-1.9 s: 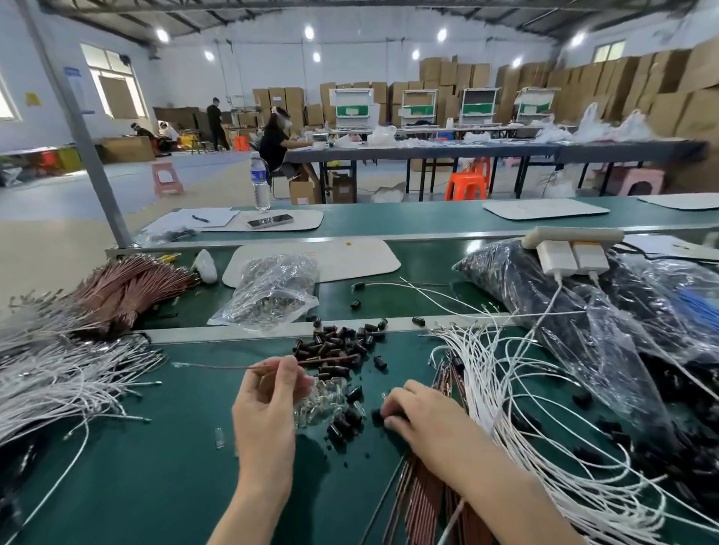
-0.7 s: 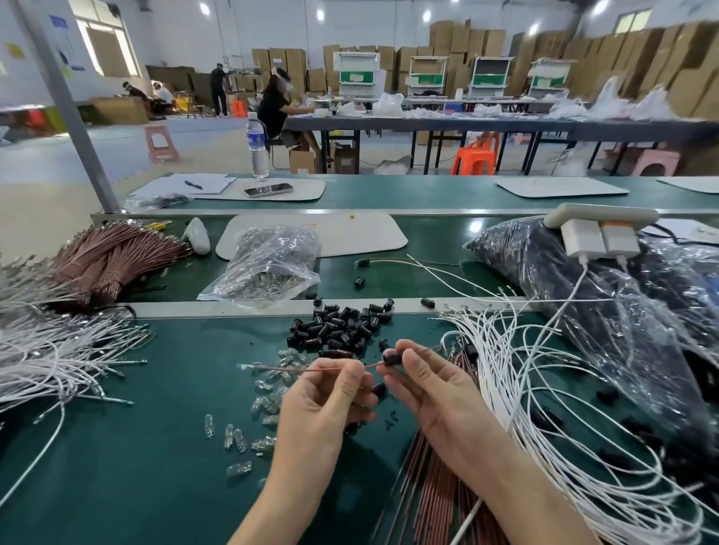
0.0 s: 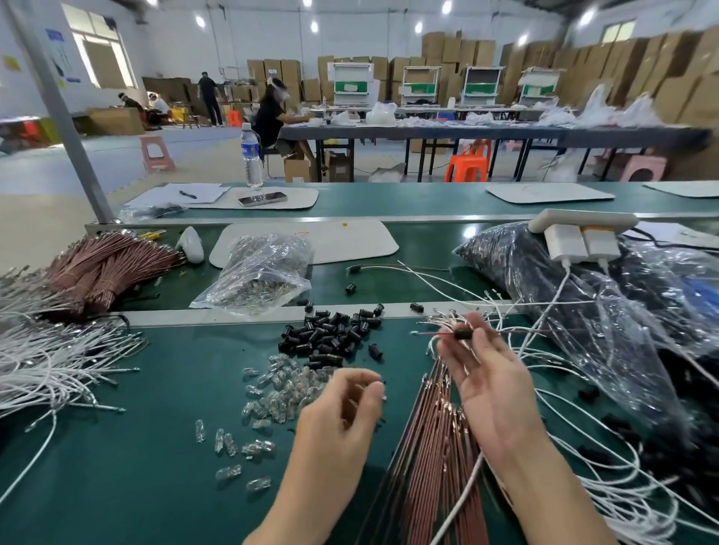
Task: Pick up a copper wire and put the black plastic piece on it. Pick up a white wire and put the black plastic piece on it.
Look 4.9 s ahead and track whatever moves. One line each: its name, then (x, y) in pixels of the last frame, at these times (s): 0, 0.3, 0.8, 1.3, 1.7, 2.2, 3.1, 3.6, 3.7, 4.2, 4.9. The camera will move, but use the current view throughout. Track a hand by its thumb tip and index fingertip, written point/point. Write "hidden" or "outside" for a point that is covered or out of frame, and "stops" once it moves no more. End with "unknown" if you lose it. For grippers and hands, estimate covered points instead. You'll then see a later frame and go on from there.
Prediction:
copper-brown wire: (506, 335) (579, 342) (582, 345) (499, 328) (474, 332) (456, 337) (430, 346) (417, 354) (411, 357) (396, 370) (397, 373)
black plastic socket: (463, 334) (532, 335) (536, 337) (458, 342) (448, 345) (440, 352) (419, 370) (404, 374) (399, 377) (391, 376) (393, 381)
white wire: hidden hidden (483, 380) (304, 390) (285, 400) (313, 420) (300, 418) stops
left hand: (384, 389)/(385, 388) (482, 383)/(458, 396) (470, 333)/(469, 357) (250, 364)/(255, 376) (362, 353)/(353, 348) (398, 411)/(401, 405) (386, 401)/(386, 399) (382, 396)/(366, 414) (385, 399)/(368, 415) (382, 396)/(366, 413) (392, 393)/(386, 399)
right hand: (470, 335)/(456, 318) (539, 336)/(529, 313) (544, 338)/(536, 317) (469, 339)/(462, 314) (460, 339)/(446, 327) (447, 342)/(426, 336) (421, 358)/(399, 353) (408, 364)/(391, 353) (403, 366)/(388, 354) (396, 373)/(389, 347) (397, 377)/(382, 360)

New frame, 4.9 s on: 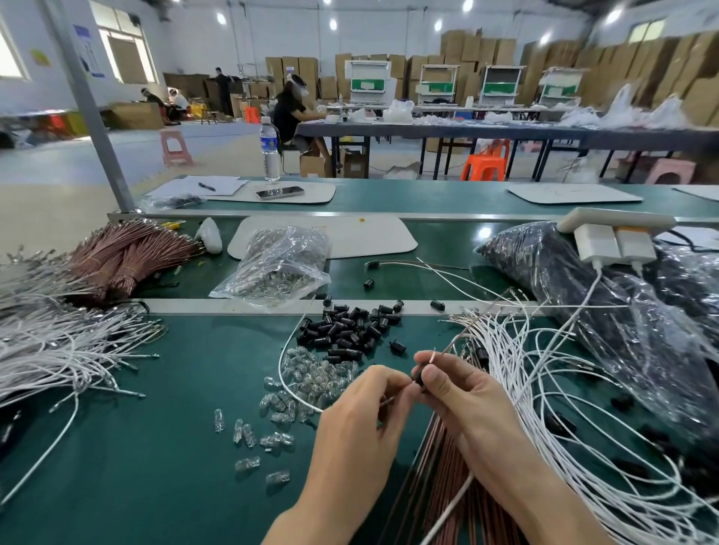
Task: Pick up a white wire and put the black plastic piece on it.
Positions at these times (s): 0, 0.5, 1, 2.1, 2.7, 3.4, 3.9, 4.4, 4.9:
copper-brown wire: (425, 371) (428, 375) (435, 326) (495, 353) (488, 358) (493, 348) (497, 356) (495, 350) (483, 347)
black plastic socket: (421, 379) (404, 382) (327, 330) (406, 369) (420, 362) (439, 361) (451, 362) (446, 362) (438, 359)
white wire: (321, 412) (320, 408) (459, 327) (459, 307) (473, 308) (479, 302) (487, 306) (484, 303) (470, 306)
left hand: (420, 391)/(412, 396) (419, 389)/(415, 370) (324, 339)/(321, 312) (400, 374)/(413, 358) (394, 367)/(399, 363) (399, 379)/(403, 381) (395, 375)/(405, 385) (393, 375)/(403, 391) (392, 378)/(399, 384)
right hand: (428, 374)/(408, 357) (421, 376)/(409, 369) (564, 325)/(542, 335) (435, 354)/(413, 352) (439, 357)/(425, 348) (422, 370)/(421, 354) (423, 371)/(426, 349) (416, 374)/(418, 341) (409, 371)/(413, 337)

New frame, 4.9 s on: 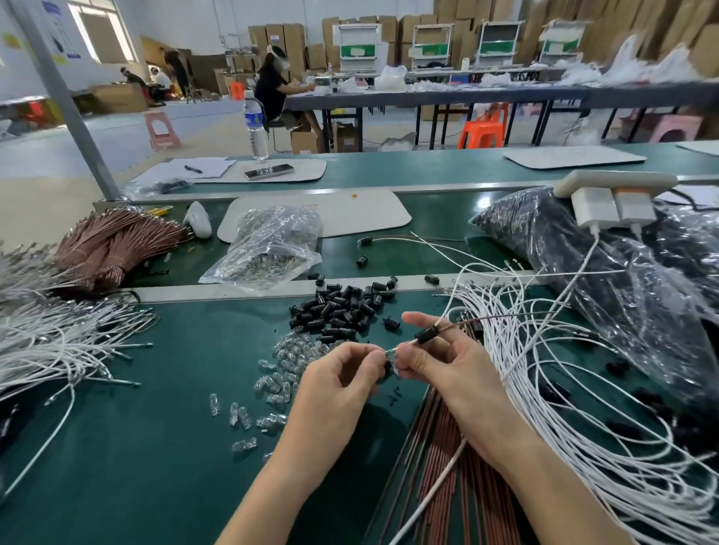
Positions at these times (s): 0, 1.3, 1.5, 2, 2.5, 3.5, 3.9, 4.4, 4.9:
copper-brown wire: (472, 320) (489, 328) (494, 334) (496, 339) (496, 342) (484, 347) stops
black plastic socket: (427, 334) (448, 329) (453, 329) (454, 330) (451, 333) (442, 338) (442, 338) (436, 340) (437, 343)
white wire: (458, 279) (483, 292) (492, 295) (496, 293) (497, 295) (484, 302) (482, 302) (471, 302) (470, 302)
clear plastic insert: hidden hidden hidden hidden (329, 356) (392, 345) (393, 346) stops
left hand: (381, 355)/(389, 360) (319, 341)/(313, 325) (324, 348)/(319, 343) (337, 352)/(341, 349) (346, 341)/(357, 324) (382, 345)/(390, 336) (384, 349)/(393, 340) (382, 351)/(390, 340) (386, 359)/(392, 332)
right hand: (398, 348)/(401, 314) (407, 334)/(395, 335) (417, 330)/(400, 334) (417, 328)/(405, 333) (414, 329)/(402, 337) (406, 337)/(392, 348) (406, 338)/(392, 347) (398, 340)/(381, 344) (399, 343)/(384, 351)

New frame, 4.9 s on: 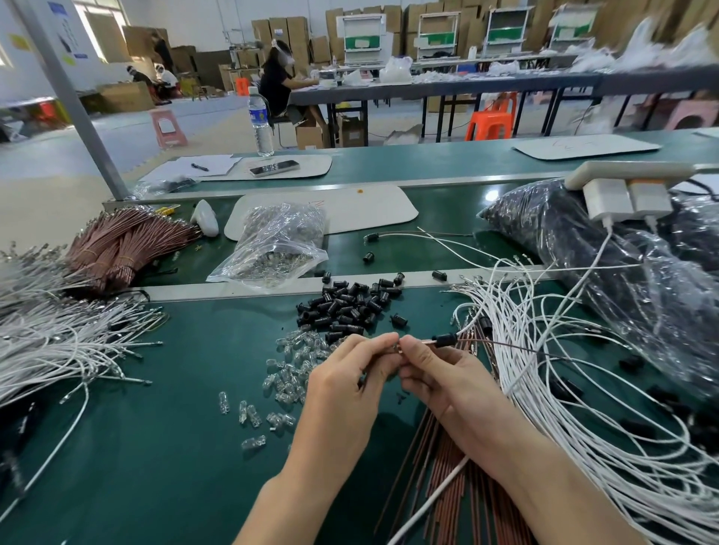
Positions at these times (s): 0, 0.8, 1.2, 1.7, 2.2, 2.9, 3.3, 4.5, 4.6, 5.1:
copper-brown wire: (492, 342) (486, 319) (487, 327) (475, 312) (479, 328) (473, 343) (474, 340) (379, 304) (388, 265) (418, 220)
black plastic socket: (445, 340) (440, 330) (438, 333) (421, 327) (400, 343) (374, 352) (372, 354) (260, 313) (267, 287) (364, 230)
white wire: (477, 299) (463, 282) (465, 282) (447, 281) (458, 285) (451, 285) (458, 286) (423, 303) (447, 262) (445, 224)
left hand: (393, 356)/(399, 330) (395, 357)/(397, 337) (397, 359)/(394, 347) (391, 350)/(390, 344) (387, 356)/(389, 342) (393, 347)/(391, 347) (387, 350)/(389, 359) (266, 319)/(271, 303) (272, 294)/(276, 275) (368, 222)/(358, 219)
right hand: (406, 341)/(391, 348) (409, 334)/(393, 342) (406, 334)/(394, 347) (429, 319)/(407, 328) (410, 321)/(389, 343) (402, 335)/(386, 332) (411, 337)/(392, 344) (460, 304)/(475, 304) (515, 250)/(508, 245) (461, 199)/(462, 207)

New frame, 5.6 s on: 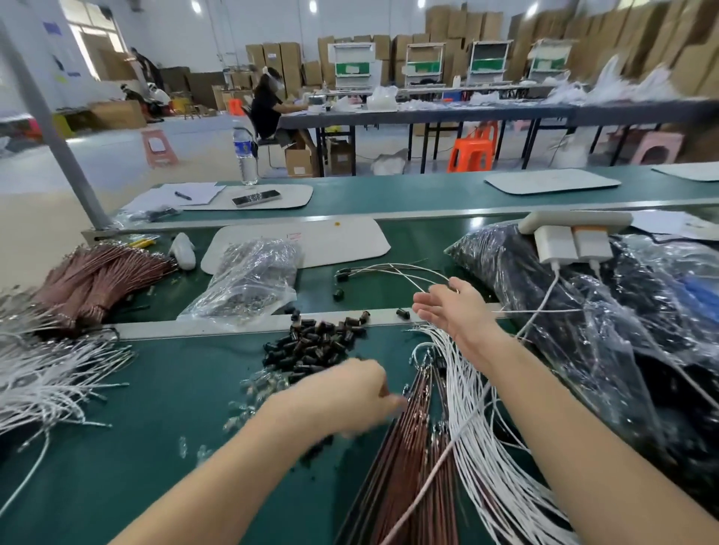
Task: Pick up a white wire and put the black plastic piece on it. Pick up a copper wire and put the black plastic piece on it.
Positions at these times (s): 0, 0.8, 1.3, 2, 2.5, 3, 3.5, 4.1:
copper-brown wire: hidden (312, 401) (233, 391) (271, 386) (264, 388) (279, 387) (345, 375) (485, 325)
black plastic socket: hidden (347, 426) (343, 424) (376, 363) (376, 365) (382, 361) (367, 370) (438, 344)
left hand: (407, 396)/(369, 412) (329, 379)/(335, 404) (265, 376)/(270, 372) (303, 374)/(312, 375) (296, 375)/(306, 377) (314, 378)/(323, 380) (310, 377)/(317, 373) (337, 394)/(344, 389)
right hand: (431, 292)/(451, 280) (405, 357)/(400, 333) (343, 413)/(341, 402) (389, 364)/(380, 347) (389, 366)/(380, 350) (392, 362)/(385, 351) (378, 372)/(372, 355) (445, 341)/(441, 328)

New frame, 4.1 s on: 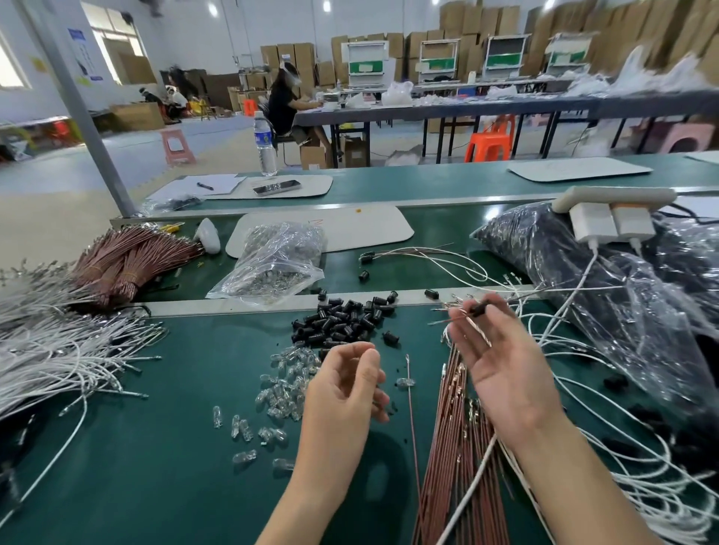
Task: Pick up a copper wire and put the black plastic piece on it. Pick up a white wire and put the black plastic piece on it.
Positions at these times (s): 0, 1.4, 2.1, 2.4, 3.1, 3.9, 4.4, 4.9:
copper-brown wire: (526, 292) (577, 290) (513, 298) (500, 300) (486, 300) (464, 322) (451, 330) (439, 335)
black plastic socket: (477, 309) (519, 307) (481, 318) (469, 321) (461, 326) (445, 334) (444, 338) (429, 350)
white wire: hidden (346, 387) (321, 377) (342, 374) (339, 374) (327, 394) stops
left hand: (376, 357)/(381, 354) (282, 322)/(280, 347) (388, 356)/(389, 355) (398, 355)/(405, 348) (401, 361)/(403, 351) (401, 365)/(388, 378) (414, 363)/(405, 365) (410, 372)/(395, 380)
right hand: (482, 310)/(479, 296) (513, 306)/(512, 288) (485, 314)/(474, 297) (474, 320)/(461, 302) (465, 321)/(453, 307) (449, 331)/(434, 321) (444, 332)/(432, 324) (429, 342)/(415, 338)

